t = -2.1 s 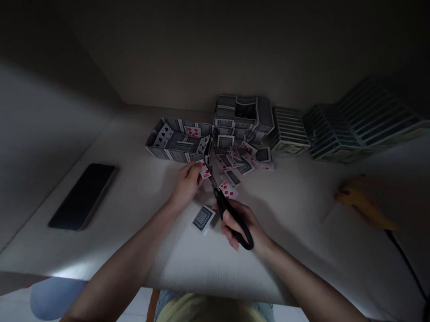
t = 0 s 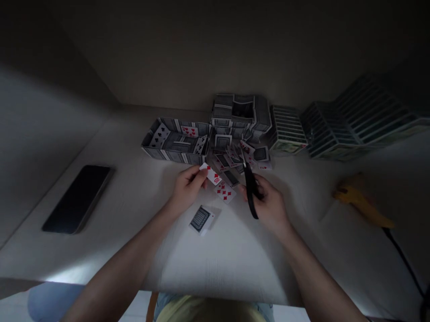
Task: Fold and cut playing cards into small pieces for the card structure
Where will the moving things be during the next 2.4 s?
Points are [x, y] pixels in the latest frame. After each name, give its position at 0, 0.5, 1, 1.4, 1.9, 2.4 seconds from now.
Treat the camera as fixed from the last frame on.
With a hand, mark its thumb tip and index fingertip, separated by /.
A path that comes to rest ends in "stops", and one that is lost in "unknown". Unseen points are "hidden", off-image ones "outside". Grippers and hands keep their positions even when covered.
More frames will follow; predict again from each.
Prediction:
black-handled scissors: [245, 187] [252, 181] stops
red diamond playing card piece: [210, 174] [198, 166] [215, 176] [226, 191] [208, 187] [224, 188]
left hand: [207, 172]/[205, 183] [204, 169]/[200, 169] [207, 173]/[209, 181] [220, 183]/[224, 190] [210, 171]/[218, 158] [217, 175]/[226, 174]

